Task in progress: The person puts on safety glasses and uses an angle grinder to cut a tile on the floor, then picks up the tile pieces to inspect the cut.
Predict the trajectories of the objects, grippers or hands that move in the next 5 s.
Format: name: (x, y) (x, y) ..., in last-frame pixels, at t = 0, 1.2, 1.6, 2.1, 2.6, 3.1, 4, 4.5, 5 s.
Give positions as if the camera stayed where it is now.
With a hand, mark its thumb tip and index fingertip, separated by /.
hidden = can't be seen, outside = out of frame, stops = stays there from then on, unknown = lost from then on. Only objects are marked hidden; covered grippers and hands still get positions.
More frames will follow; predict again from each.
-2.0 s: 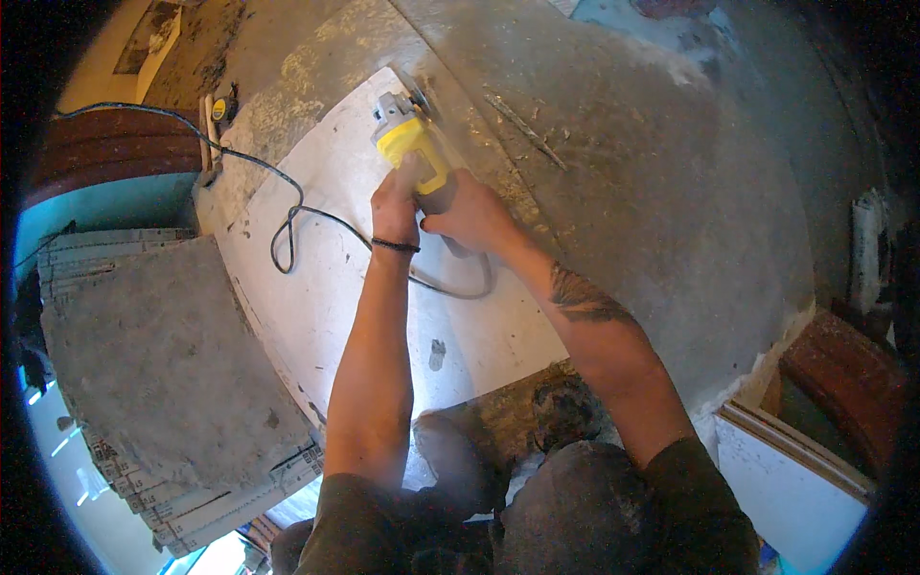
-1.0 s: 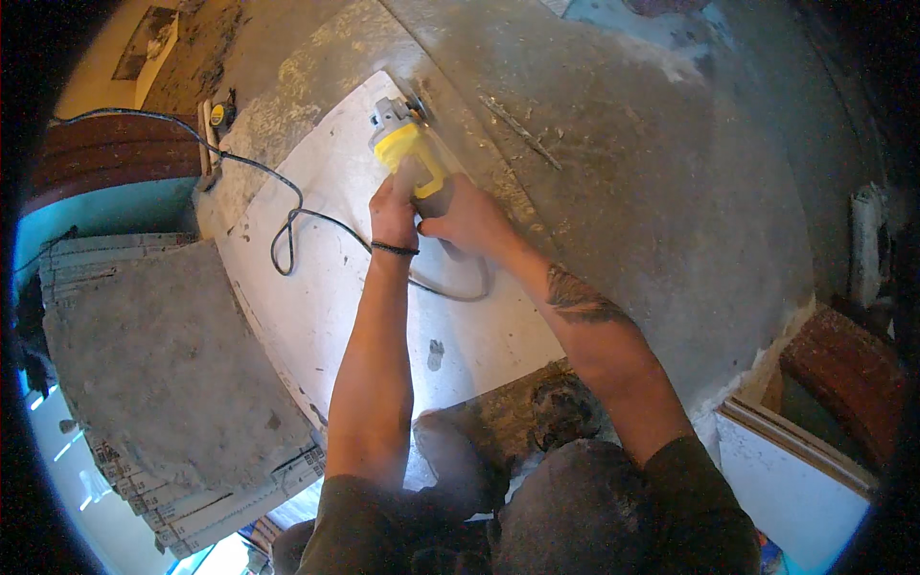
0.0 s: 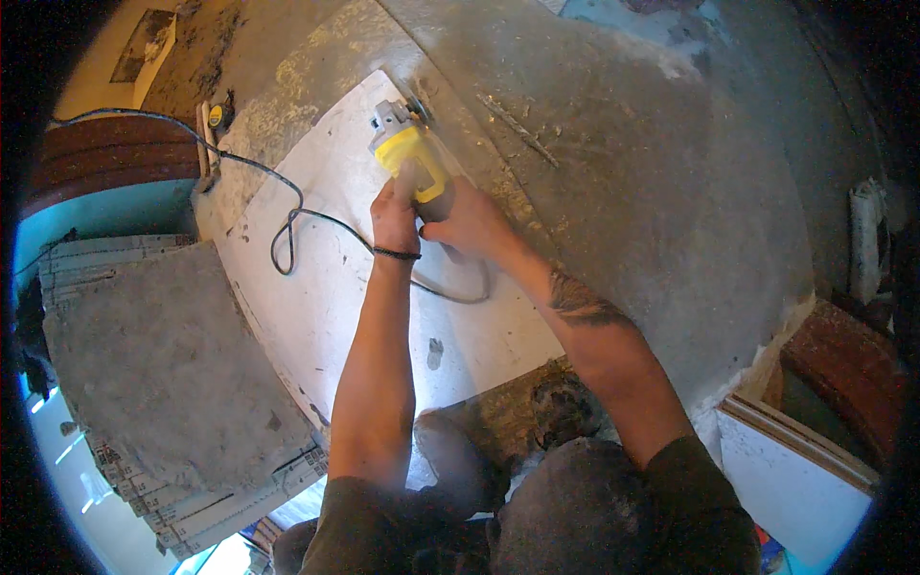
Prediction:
yellow corded angle grinder: (411, 157) (411, 160) (415, 160) (420, 162) (418, 167) (418, 167) (419, 172) (418, 173) (432, 171)
left hand: (402, 163)/(423, 168) (406, 167)/(424, 174) (409, 168)/(427, 175) (411, 170)/(429, 176) (414, 173)/(431, 179) (415, 173)/(430, 183) (415, 180)/(433, 189) stops
right hand: (427, 232)/(450, 192) (432, 235)/(450, 196) (434, 235)/(451, 197) (437, 239)/(455, 200) (436, 241)/(454, 200) (438, 241)/(457, 203) (441, 249)/(456, 206) stops

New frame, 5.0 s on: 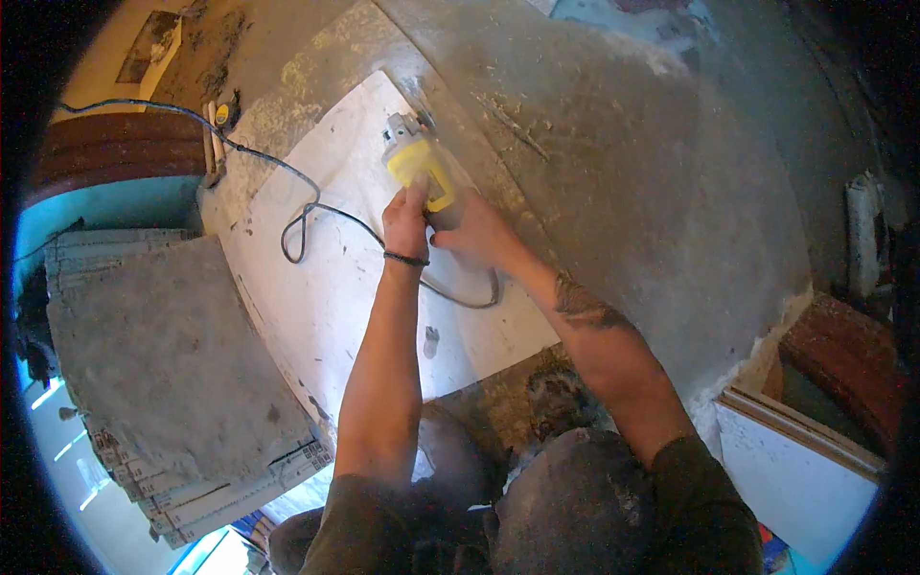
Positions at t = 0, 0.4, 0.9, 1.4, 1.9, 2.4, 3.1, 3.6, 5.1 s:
yellow corded angle grinder: (421, 168) (416, 174) (411, 175) (415, 178) (417, 177) (422, 180) (419, 184) (424, 184) (428, 191)
left hand: (411, 177)/(427, 187) (412, 180)/(429, 189) (410, 180)/(428, 190) (414, 184)/(429, 192) (415, 183)/(431, 191) (419, 185)/(434, 194) (417, 188)/(432, 196) (421, 189)/(436, 198) (427, 197)/(440, 199)
right hand: (432, 242)/(447, 207) (434, 247)/(455, 204) (433, 248)/(450, 210) (438, 251)/(455, 208) (435, 250)/(450, 210) (437, 252)/(456, 212) (436, 256)/(456, 216) (441, 257)/(459, 217) (446, 262)/(463, 217)

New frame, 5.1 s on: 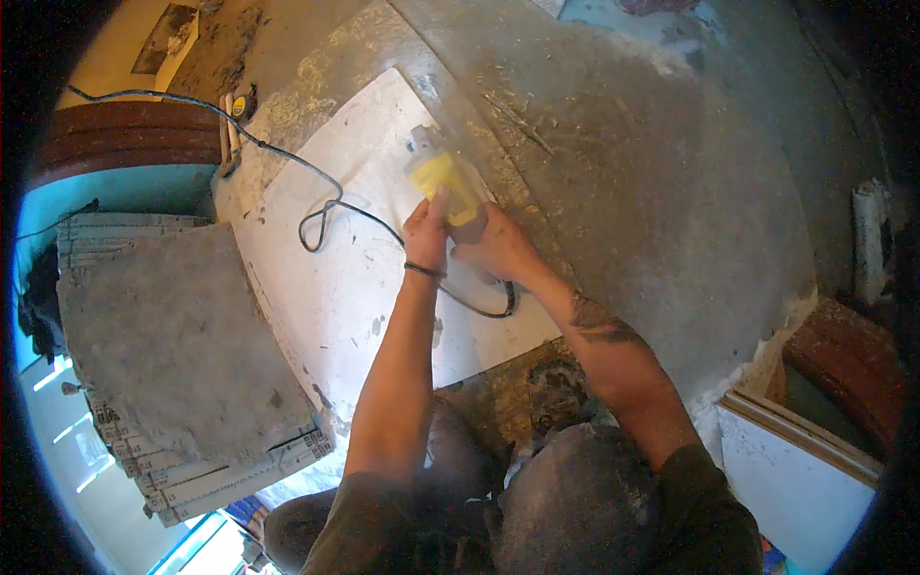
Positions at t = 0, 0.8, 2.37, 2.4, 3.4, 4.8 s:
yellow corded angle grinder: (444, 183) (442, 183) (453, 187) (453, 187) (450, 192) (453, 199)
left hand: (443, 187)/(456, 191) (440, 189)/(454, 192) (450, 195)/(461, 195) (449, 195)/(460, 196) (447, 197)/(460, 197) (454, 205)/(464, 206)
right hand: (459, 252)/(478, 209) (458, 253)/(474, 212) (466, 257)/(481, 215) (465, 258)/(481, 215) (464, 263)/(481, 219) (467, 272)/(486, 225)

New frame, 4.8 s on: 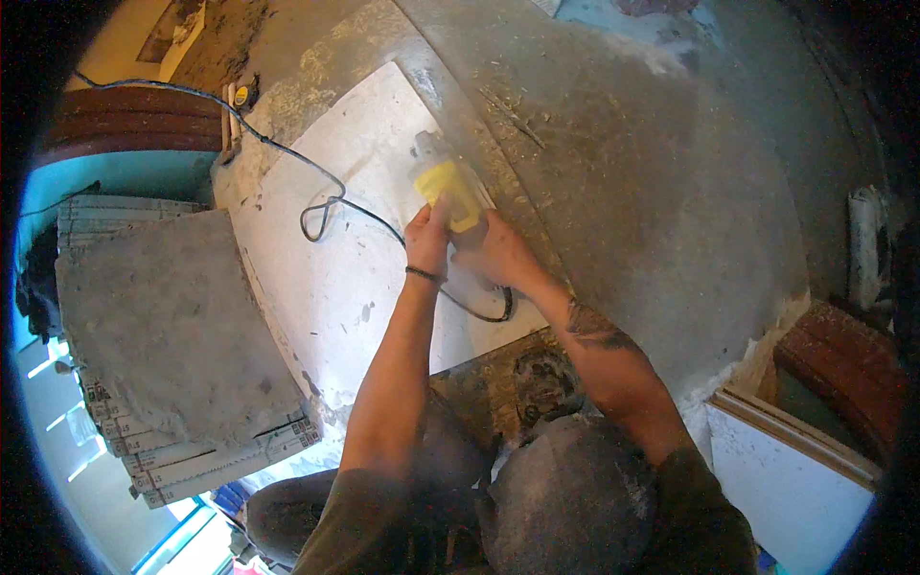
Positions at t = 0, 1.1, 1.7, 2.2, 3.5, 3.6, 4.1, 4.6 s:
left hand: (448, 193)/(459, 196) (449, 196)/(461, 200) (450, 200)/(463, 201) (451, 199)/(463, 202) (456, 204)/(467, 205) (454, 203)/(466, 204) (457, 208)/(467, 211) (457, 199)/(461, 218)
right hand: (458, 259)/(479, 215) (461, 262)/(481, 221) (462, 265)/(482, 221) (462, 264)/(483, 221) (467, 269)/(487, 226) stops

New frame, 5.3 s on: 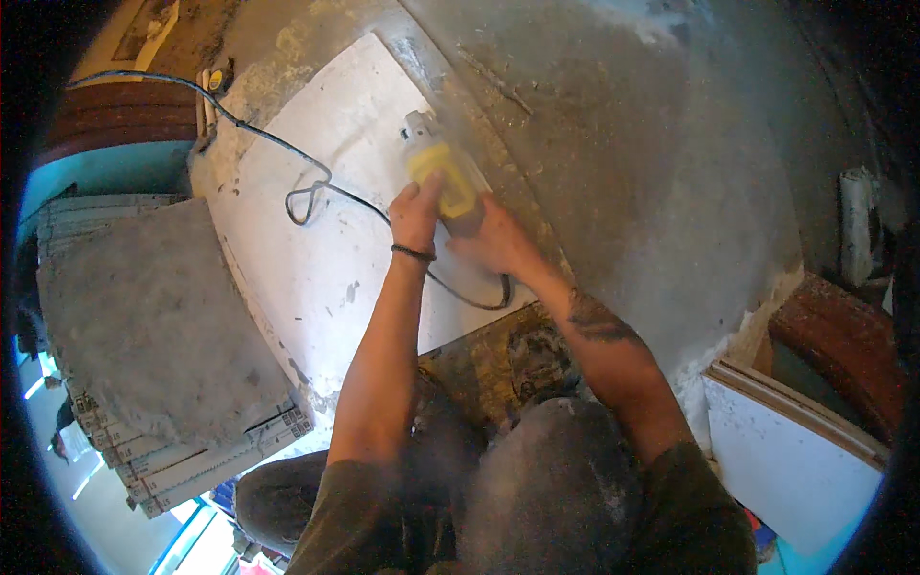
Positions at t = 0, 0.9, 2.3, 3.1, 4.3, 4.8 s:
yellow corded angle grinder: (441, 172) (442, 177) (445, 182) (450, 183) (454, 193) (457, 197)
left hand: (436, 171)/(439, 193) (439, 176)/(445, 183) (442, 181)/(446, 200) (443, 183)/(450, 194) (448, 192)/(454, 205) (455, 203)/(457, 213)
right hand: (449, 246)/(470, 195) (455, 248)/(472, 203) (455, 254)/(475, 206) (459, 257)/(478, 209) (465, 262)/(481, 216) (467, 274)/(487, 229)

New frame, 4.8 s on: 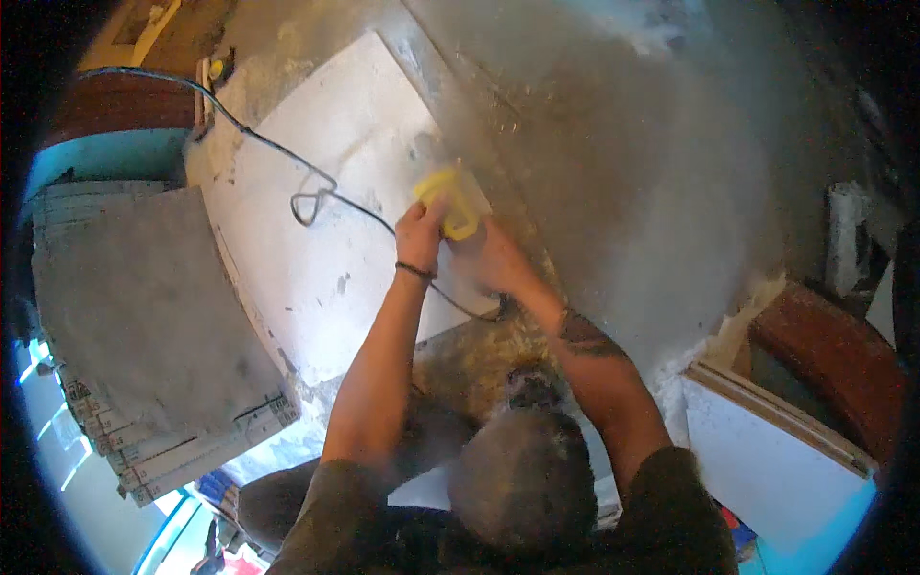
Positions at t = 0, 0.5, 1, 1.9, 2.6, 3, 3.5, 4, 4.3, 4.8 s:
yellow corded angle grinder: (444, 193) (437, 195) (433, 192) (437, 197) (443, 197) (445, 204) (445, 204) (448, 207) (449, 209) (454, 212)

